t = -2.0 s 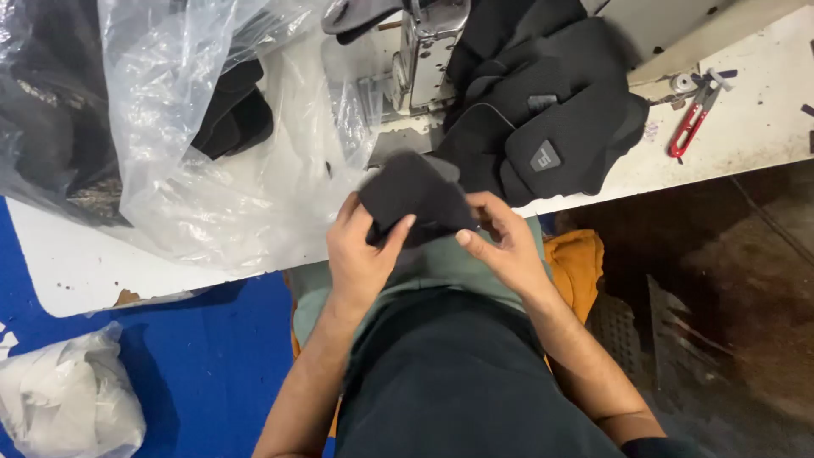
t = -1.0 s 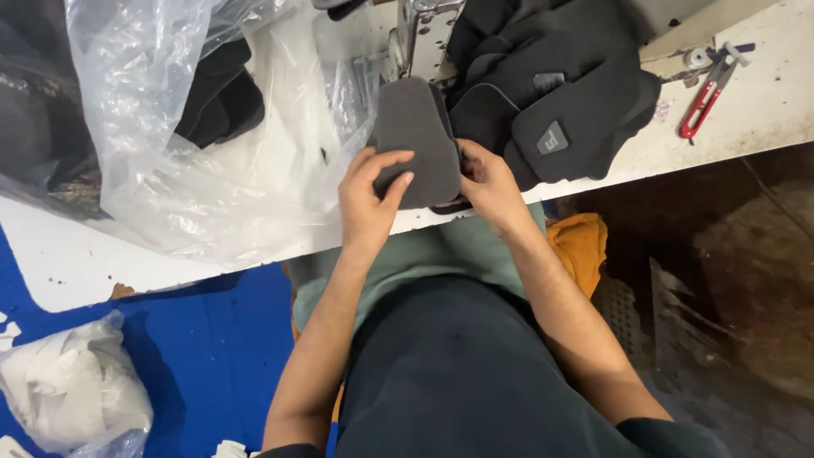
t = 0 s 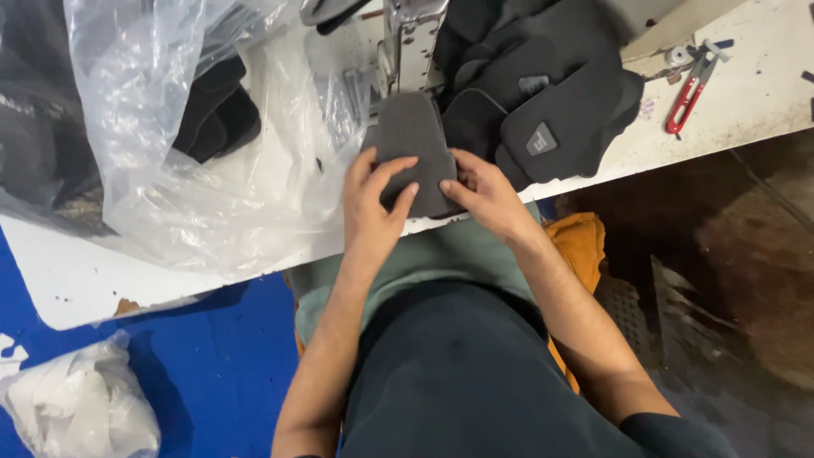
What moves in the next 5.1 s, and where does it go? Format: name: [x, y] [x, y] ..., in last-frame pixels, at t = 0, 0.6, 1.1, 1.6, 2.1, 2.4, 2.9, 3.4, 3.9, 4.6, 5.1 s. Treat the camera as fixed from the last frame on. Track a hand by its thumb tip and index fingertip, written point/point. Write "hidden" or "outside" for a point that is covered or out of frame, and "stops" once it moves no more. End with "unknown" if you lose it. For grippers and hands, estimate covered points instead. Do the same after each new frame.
grey foam pad: [415, 155] [404, 168] [393, 150] outside outside outside outside [336, 50] [330, 5] [354, 42] [364, 63]
left hand: [414, 183]/[414, 156] [411, 206]/[406, 171] [405, 191]/[396, 143] [361, 44]/outside [365, 28]/outside [365, 29]/outside outside [385, 84]/[347, 24] [380, 40]/outside [438, 124]/[356, 49] [507, 147]/[390, 55]
right hand: [443, 186]/[435, 157] [485, 182]/[455, 172] [450, 187]/[442, 147] [431, 33]/outside outside outside outside outside outside outside outside

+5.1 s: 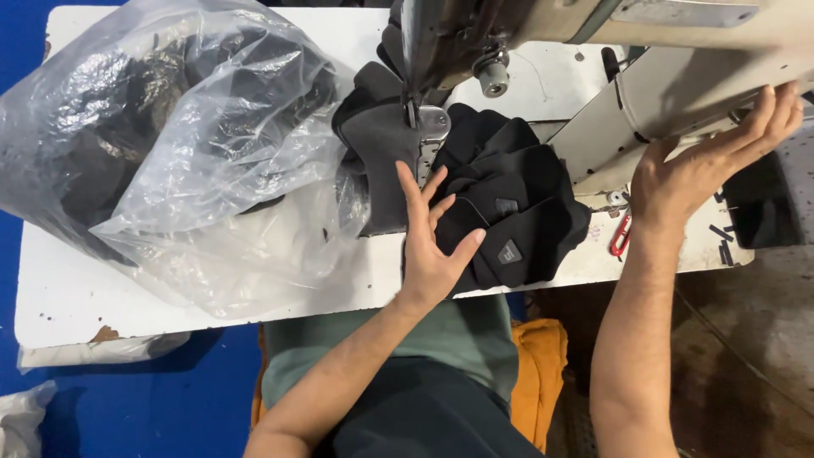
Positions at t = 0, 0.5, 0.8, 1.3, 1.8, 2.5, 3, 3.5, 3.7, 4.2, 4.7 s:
grey foam pad: [385, 165] [383, 139] [378, 96] [406, 100] stops
black fabric shoe tongue: [458, 229] [458, 229] [458, 229] [458, 229] [453, 201] [459, 248] [428, 263] [416, 245] [397, 222] [385, 218] [408, 223]
black fabric shoe tongue: [525, 240] [525, 240] [525, 240] [525, 240] [510, 174] [533, 172] [519, 172] stops
pile of black shoe tongues: [507, 193] [507, 193] [507, 193] [507, 193] [502, 154] [518, 160] [511, 176] stops
left hand: [481, 231]/[403, 162] [474, 204]/[412, 146] [371, 138]/[342, 92] [370, 116]/[368, 99] [443, 254]/[433, 208] [395, 265]/[389, 254] [399, 273]/[395, 260] [409, 260]/[405, 246] [372, 247]/[366, 230] [235, 180]/[227, 167] [317, 234]/[293, 200]
right hand: [672, 149]/[763, 99] [637, 131]/[723, 113] [679, 177]/[710, 139] [507, 268]/[533, 240] [463, 216]/[484, 172] [489, 213]/[515, 180] [667, 152]/[674, 140] [449, 265]/[443, 253] [430, 241]/[430, 226] [426, 238]/[424, 232] [438, 246]/[441, 230]

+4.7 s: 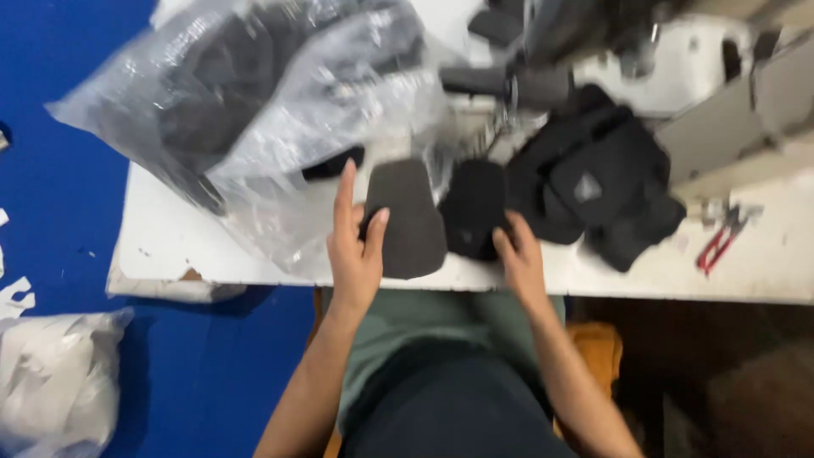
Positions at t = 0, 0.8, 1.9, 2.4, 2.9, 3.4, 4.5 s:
grey foam pad: [406, 218] [462, 218] [461, 115] [469, 68] [485, 53] [457, 33] [437, 73]
left hand: [378, 210]/[357, 172] [453, 245]/[455, 222] [458, 150]/[458, 104] [454, 114]/[462, 79] [467, 97]/[475, 53] [460, 79]/[454, 32] [471, 114]/[451, 64]
right hand: [494, 232]/[498, 216] [493, 238]/[480, 221] [504, 129]/[541, 68] outside outside outside outside

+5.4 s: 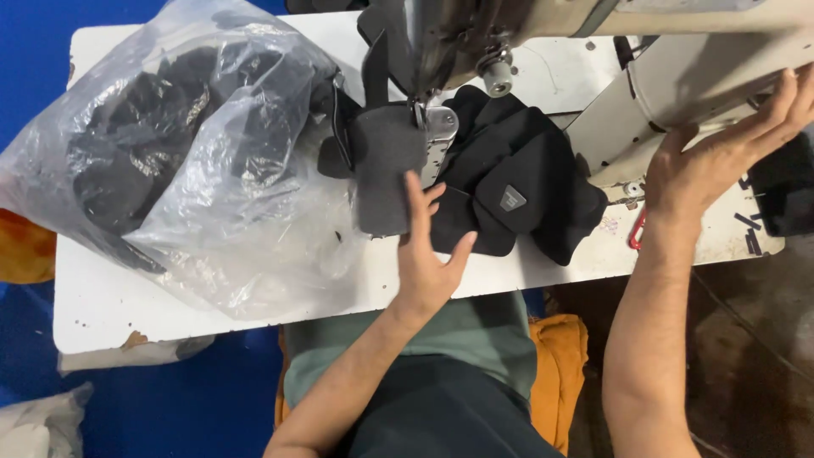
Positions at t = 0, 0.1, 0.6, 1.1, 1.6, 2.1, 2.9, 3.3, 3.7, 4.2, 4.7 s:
grey foam pad: [388, 168] [394, 163] [396, 141] [441, 107] stops
black fabric shoe tongue: [524, 186] [524, 186] [524, 186] [524, 186] [524, 186] [524, 186] [524, 186] [524, 186] [524, 186] [540, 195] [509, 229]
grey foam pad: hidden hidden hidden hidden hidden hidden hidden hidden hidden [360, 241] [331, 230]
clear plastic bag of dark pads: [191, 159] [191, 159] [191, 159] [182, 180] [181, 179] [235, 173] [216, 209] stops
left hand: [474, 235]/[409, 173] [484, 225]/[422, 167] [470, 203]/[422, 150] [345, 220]/[338, 200] [245, 152]/[196, 85] [287, 189]/[288, 147] [313, 253]/[302, 224] [267, 207]/[275, 189] [251, 200]/[255, 190] [338, 251]/[339, 245] [316, 252]/[294, 231]
right hand: [684, 118]/[788, 81] [700, 144]/[791, 83] [679, 125]/[763, 125] [421, 258]/[400, 237] [309, 302]/[285, 278] [356, 242]/[340, 207] [364, 269]/[343, 241] [368, 274]/[347, 254] [388, 286]/[367, 274] [528, 227]/[568, 201] [524, 236]/[540, 213]

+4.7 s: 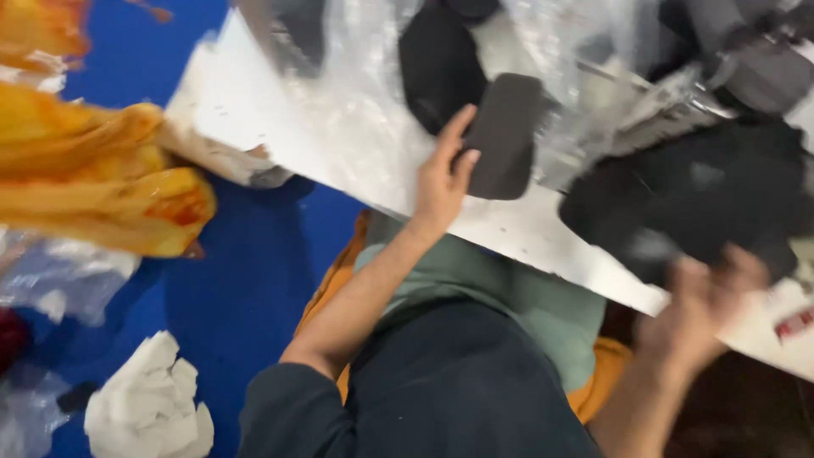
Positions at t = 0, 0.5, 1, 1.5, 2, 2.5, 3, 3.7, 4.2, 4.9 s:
grey foam pad: [504, 136] [572, 211] [563, 210] [542, 204] [577, 214] [651, 191] [754, 77] [777, 36] outside [682, 79]
left hand: [474, 149]/[468, 115] [535, 240]/[543, 215] [439, 224]/[446, 217] unknown
right hand: [688, 264]/[730, 252] [570, 249]/[567, 227] [565, 244]/[562, 228] [549, 242]/[551, 227] [579, 249]/[573, 229] [628, 225]/[624, 197] [722, 122]/[809, 72] outside outside outside

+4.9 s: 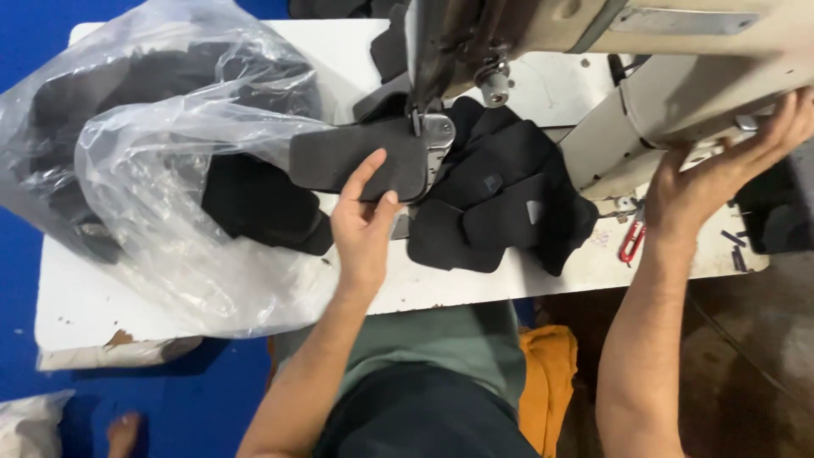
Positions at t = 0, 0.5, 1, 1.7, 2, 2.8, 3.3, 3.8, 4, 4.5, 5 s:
grey foam pad: [359, 160] [352, 122] [385, 174] [406, 149] [404, 125] [381, 122] [381, 122] [381, 122] [381, 122] [381, 122] hidden
clear plastic bag of dark pads: [165, 165] [165, 165] [165, 165] [165, 165] [165, 165] [185, 153] [188, 164] [216, 162] [209, 172] [216, 186] [226, 194]
left hand: [397, 194]/[383, 154] [385, 146]/[379, 115] [439, 234]/[395, 182] [471, 200]/[419, 153] [411, 165]/[398, 125] [179, 190]/[73, 198] [84, 293]/[36, 296] [134, 298]/[138, 271] [146, 306]/[84, 312] [193, 162]/[150, 133] [253, 260]/[265, 230]
right hand: [677, 137]/[780, 99] [707, 157]/[798, 99] [682, 148]/[759, 130] [700, 165]/[762, 123] [695, 149]/[764, 119] [267, 148]/[263, 92] [306, 132]/[319, 100] [374, 99]/[354, 103] [345, 168]/[364, 137] [360, 263]/[333, 257] [485, 429]/[498, 434]

